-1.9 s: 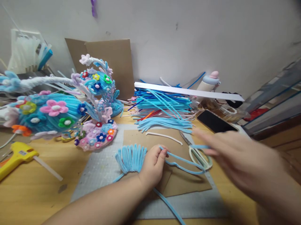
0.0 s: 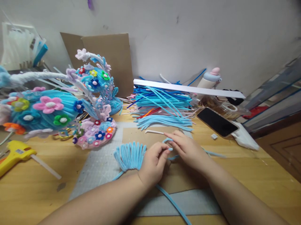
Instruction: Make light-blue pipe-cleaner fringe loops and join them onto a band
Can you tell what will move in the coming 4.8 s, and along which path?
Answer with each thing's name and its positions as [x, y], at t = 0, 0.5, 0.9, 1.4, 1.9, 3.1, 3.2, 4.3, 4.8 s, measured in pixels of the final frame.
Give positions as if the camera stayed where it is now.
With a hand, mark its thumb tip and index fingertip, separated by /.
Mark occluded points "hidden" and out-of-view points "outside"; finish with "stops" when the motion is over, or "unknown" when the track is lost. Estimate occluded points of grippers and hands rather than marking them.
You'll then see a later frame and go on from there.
long light-blue pipe cleaner: [205, 151] [208, 158] [210, 160] [210, 162] [211, 163] [196, 172] [199, 174] [208, 187] [205, 189]
left hand: [169, 151]/[172, 152] [166, 145]/[164, 147] [168, 147]/[166, 150] [167, 147]/[165, 146] [167, 148]/[164, 148] [167, 154]/[175, 147] [168, 153]/[173, 149] [170, 160]/[174, 158] [171, 161]/[171, 161]
right hand: [171, 142]/[162, 134] [169, 145]/[166, 147] [168, 144]/[167, 147] [167, 144]/[167, 148] [167, 146]/[167, 149] [169, 152]/[173, 151] [168, 151]/[173, 151] [177, 158]/[178, 160] [175, 158]/[177, 162]

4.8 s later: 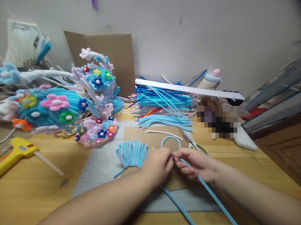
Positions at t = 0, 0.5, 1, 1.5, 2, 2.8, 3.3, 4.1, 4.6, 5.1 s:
long light-blue pipe cleaner: [205, 186] [182, 161] [207, 194] [179, 161] [209, 197] [180, 163] [209, 198] [208, 200] [214, 155] [208, 200]
left hand: [171, 159]/[172, 159] [173, 166]/[173, 166] [175, 164]/[173, 167] [175, 168]/[174, 169] [176, 167]/[175, 170] [173, 164]/[174, 165] [176, 166]/[178, 165] [176, 165]/[175, 167] stops
right hand: [176, 156]/[178, 159] [180, 168]/[183, 173] [178, 162]/[181, 168] [179, 171]/[184, 176] [179, 164]/[184, 170] [179, 163]/[185, 171] [181, 164]/[183, 168] [179, 164]/[181, 171] [180, 173]/[182, 177] [178, 164]/[183, 171]

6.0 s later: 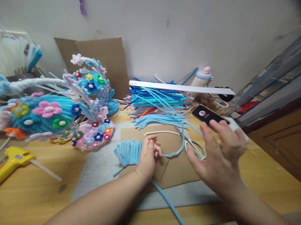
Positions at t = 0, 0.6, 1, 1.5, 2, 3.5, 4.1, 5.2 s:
light-blue looped pipe-cleaner fringe: [129, 153] [123, 152] [130, 152] [136, 156] [139, 157] [138, 150] [128, 144] [138, 196]
long light-blue pipe cleaner: [189, 126] [164, 109] [164, 109] [174, 121] [168, 111] [162, 145] [165, 141] [158, 135]
small brown cardboard piece: [159, 170] [153, 168] [152, 169] [155, 157] [158, 142] [152, 136] [144, 127] [167, 195]
left hand: [152, 139]/[158, 138] [150, 142]/[152, 137] [144, 170]/[149, 160] [146, 155]/[145, 158] [151, 144]/[149, 147] [143, 136]/[139, 142] [134, 128]/[131, 134] [153, 180]/[147, 182]
right hand: [194, 145]/[202, 127] [158, 165]/[154, 148] [158, 164]/[153, 151] [162, 159]/[151, 155] [162, 144]/[158, 147] [168, 138]/[165, 131] [168, 144]/[170, 149] [157, 178]/[158, 181]

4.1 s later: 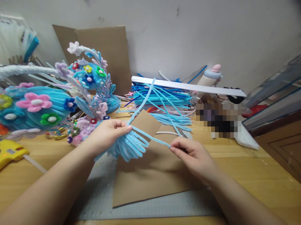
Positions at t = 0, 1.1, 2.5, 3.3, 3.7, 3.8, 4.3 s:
light-blue looped pipe-cleaner fringe: [127, 145] [135, 209] [134, 162] [132, 157] [133, 201] [131, 216] [131, 197]
long light-blue pipe cleaner: [168, 146] [162, 140] [175, 116] [155, 160] [197, 149] [146, 212] [144, 195]
small brown cardboard piece: [145, 128] [168, 210] [158, 144] [155, 142] [167, 204] [168, 219] [160, 196]
left hand: [134, 128]/[130, 135] [152, 190]/[145, 190] [146, 144]/[140, 146] [140, 137]/[139, 137] [145, 179]/[146, 175] [148, 192]/[148, 187] [148, 177]/[146, 178]
right hand: [171, 148]/[173, 154] [157, 186]/[158, 190] [162, 159]/[154, 155] [164, 165]/[164, 173] [161, 193]/[166, 194] [159, 186]/[164, 189] [156, 167]/[162, 175]

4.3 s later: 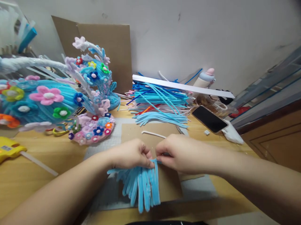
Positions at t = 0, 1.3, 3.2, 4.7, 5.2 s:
light-blue looped pipe-cleaner fringe: [140, 184] [146, 152] [144, 188] [151, 165] [150, 157]
long light-blue pipe cleaner: [157, 178] [161, 143] hidden [160, 156] [163, 177]
small brown cardboard piece: [166, 182] [167, 136] [169, 185] [157, 138] [156, 149]
left hand: [154, 167]/[151, 168] [153, 134]/[149, 136] [156, 166]/[151, 170] [157, 145]/[156, 153] [153, 144]/[150, 146]
right hand: [161, 158]/[167, 165] [167, 148]/[171, 159] unknown

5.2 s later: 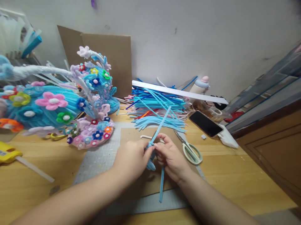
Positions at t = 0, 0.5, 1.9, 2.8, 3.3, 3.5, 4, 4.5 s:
light-blue looped pipe-cleaner fringe: [150, 161] [149, 165] [144, 208] [146, 181] [141, 180] [140, 171] [142, 173] [139, 173]
long light-blue pipe cleaner: [162, 181] [170, 179] [164, 146] [141, 138] [146, 192] [131, 144] [122, 147] [123, 141]
small brown cardboard piece: [155, 153] [156, 149] [172, 205] [158, 169] [161, 175] [160, 161] [162, 156] [159, 157]
left hand: [153, 148]/[149, 150] [153, 149]/[149, 151] [161, 196]/[150, 195] [154, 163]/[147, 167] [155, 161]/[145, 168] [154, 154]/[148, 159] [155, 151]/[152, 157] [155, 153]/[149, 153]
right hand: [155, 143]/[156, 138] [154, 146]/[152, 144] [168, 178]/[165, 176] [155, 154]/[154, 155] [154, 158]/[152, 158] [156, 151]/[151, 146] [158, 149]/[153, 149] [155, 148]/[152, 149]

